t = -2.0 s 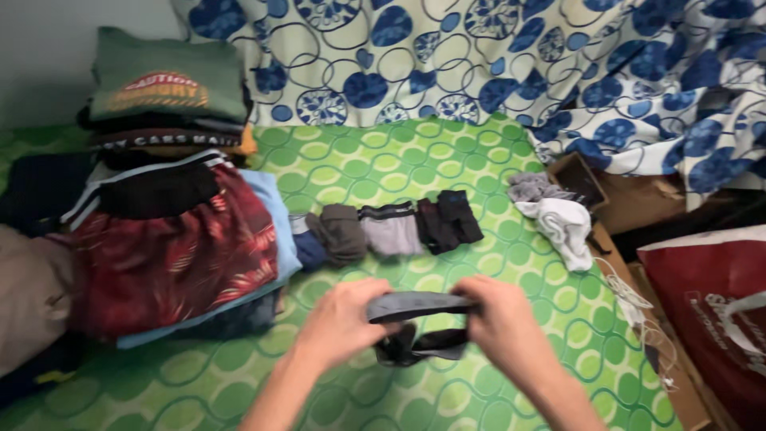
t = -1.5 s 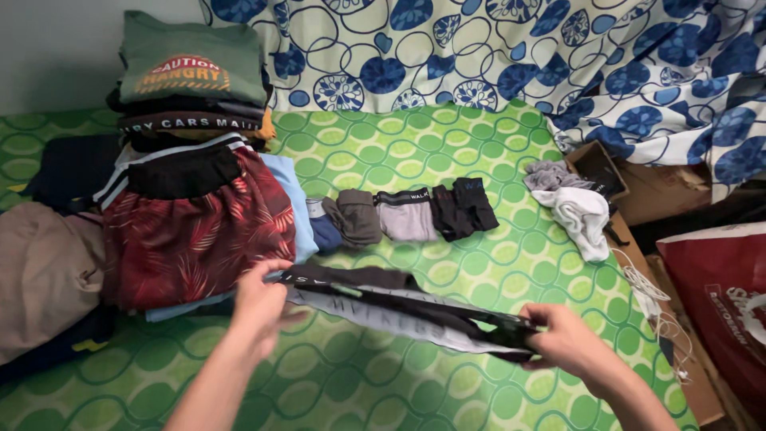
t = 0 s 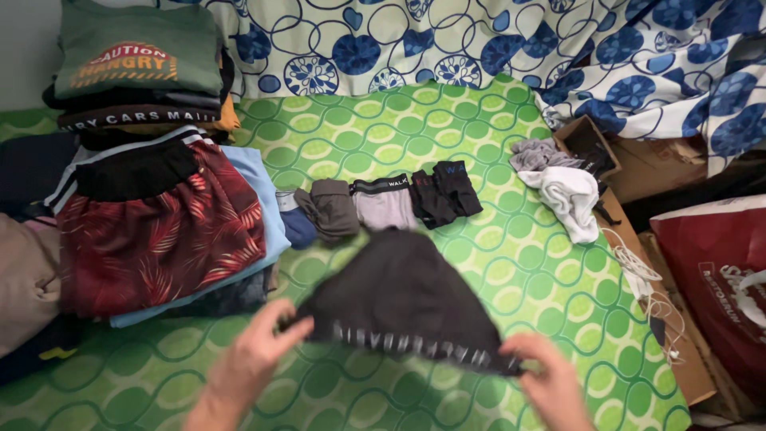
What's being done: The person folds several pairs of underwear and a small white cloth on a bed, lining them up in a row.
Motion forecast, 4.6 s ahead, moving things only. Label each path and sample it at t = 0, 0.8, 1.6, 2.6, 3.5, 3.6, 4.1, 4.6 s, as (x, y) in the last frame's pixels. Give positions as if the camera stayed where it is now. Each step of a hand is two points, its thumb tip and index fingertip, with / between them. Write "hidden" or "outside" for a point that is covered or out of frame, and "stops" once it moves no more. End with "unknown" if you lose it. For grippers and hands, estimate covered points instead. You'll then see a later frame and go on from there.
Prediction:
black briefs with lettered waistband: (401, 302) (400, 358) (416, 315) (451, 283) (462, 286) (461, 287) (455, 293) (419, 306)
left hand: (283, 342)/(307, 323) (301, 363)/(292, 371) (330, 297)/(334, 297) (430, 278)/(407, 257) (437, 285)/(426, 280) (441, 280)/(440, 276) (442, 290)/(424, 277) (414, 307)/(397, 284)
right hand: (530, 386)/(511, 353) outside/(473, 414) (518, 367)/(506, 364) (500, 295)/(503, 293) (459, 297)/(482, 293) (457, 294)/(478, 290) (458, 295)/(449, 290) (430, 306)/(432, 300)

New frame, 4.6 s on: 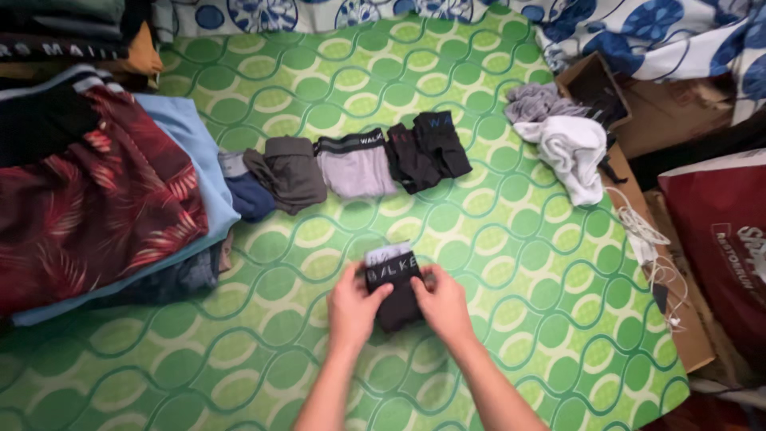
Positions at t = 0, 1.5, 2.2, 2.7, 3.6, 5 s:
black briefs with lettered waistband: (394, 287) (495, 187) (473, 132) (483, 139) stops
light gray boxer briefs with black waistband: (537, 103) (537, 103) (537, 103) (543, 111) (696, 89) (320, 227)
left hand: (390, 288)/(371, 261) (490, 219)/(488, 184) (468, 162)/(469, 120) (470, 167)/(470, 122) (702, 98)/(653, 15) (182, 260)/(215, 232)
right hand: (409, 284)/(413, 278) (502, 184)/(493, 187) (472, 135)/(470, 140) (602, 117)/(603, 87) (755, 46)/(751, 10) (429, 233)/(408, 223)

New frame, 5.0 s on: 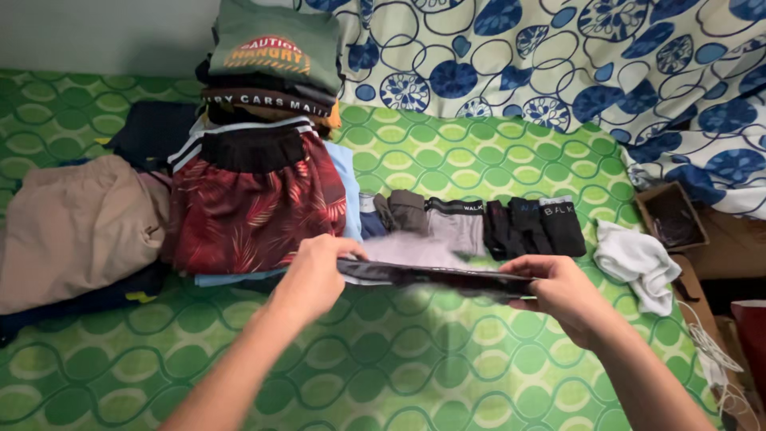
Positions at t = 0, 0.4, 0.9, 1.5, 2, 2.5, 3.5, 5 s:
light gray boxer briefs with black waistband: (425, 266) (434, 311) (425, 314) (423, 355) (405, 381) (388, 390) (392, 364) (400, 314)
left hand: (344, 264)/(370, 250) (348, 301)/(358, 293) (356, 289)/(369, 278) (328, 415)/(357, 386) (315, 342)/(330, 330) (343, 322)/(333, 312) (383, 375)/(364, 335) (382, 290)/(335, 277)
right hand: (519, 290)/(501, 279) (523, 319)/(509, 295) (521, 346)/(514, 332) outside/(489, 403) outside/(447, 420) (404, 343)/(412, 318) (406, 377)/(407, 339) (428, 280)/(431, 279)

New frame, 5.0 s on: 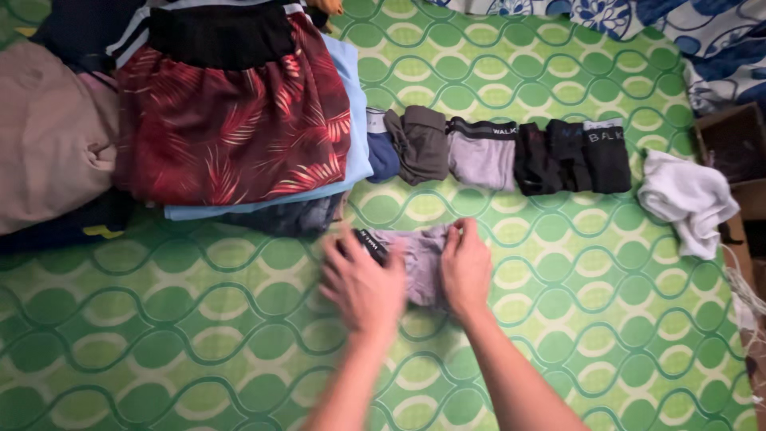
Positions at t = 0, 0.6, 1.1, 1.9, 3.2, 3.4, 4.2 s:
light gray boxer briefs with black waistband: (413, 266) (405, 276) (393, 279) (401, 270) (457, 187) (447, 189) (428, 262)
left hand: (397, 241)/(340, 223) (366, 291)/(367, 270) (358, 298)/(360, 259) (377, 285)/(363, 254) (459, 217)/(449, 172) (419, 222)/(446, 191) (411, 250)/(387, 228)
right hand: (452, 230)/(454, 229) (458, 246)/(462, 244) (440, 255)/(449, 239) (414, 294)/(442, 268) (462, 202)/(455, 170) (483, 241)/(474, 210) (436, 253)/(441, 227)

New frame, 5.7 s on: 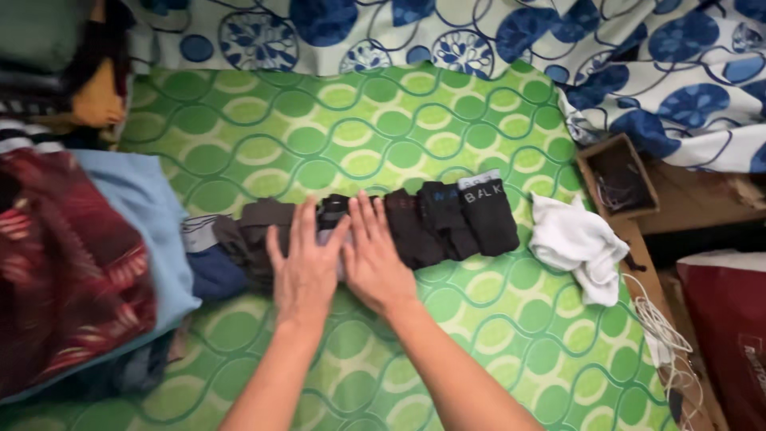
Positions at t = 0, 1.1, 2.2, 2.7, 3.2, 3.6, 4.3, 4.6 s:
light gray boxer briefs with black waistband: (341, 237) (364, 247) stops
small white towel: (578, 244) (588, 257) outside outside outside outside (361, 364) (358, 367)
left hand: (335, 247)/(345, 215) (543, 314)/(582, 288) outside/(346, 416) unknown
right hand: (347, 246)/(355, 204) (614, 308)/(618, 305) outside outside outside outside (471, 367)/(491, 369) (490, 419)/(487, 411)

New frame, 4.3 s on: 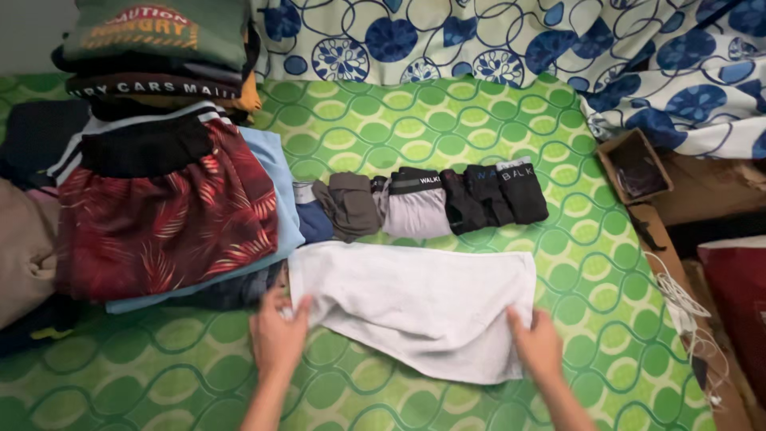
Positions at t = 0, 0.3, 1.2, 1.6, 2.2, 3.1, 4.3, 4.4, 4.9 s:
small white towel: (419, 306) (419, 306) (429, 362) (410, 368) (353, 365) (351, 372) (359, 343) (375, 322) (493, 308)
left hand: (308, 296)/(281, 287) (292, 308)/(288, 314) (420, 399)/(409, 355) (399, 427)/(373, 375) (302, 395)/(271, 378) outside/(325, 430) (438, 410)/(376, 351) (447, 362)/(388, 322) (399, 314)/(414, 290)
right hand: (508, 312)/(526, 319) (527, 347)/(524, 345) (544, 334)/(563, 340) (528, 340)/(537, 322) (293, 361)/(304, 333) outside (427, 323)/(420, 313) (445, 322)/(430, 313) (558, 325)/(559, 285)

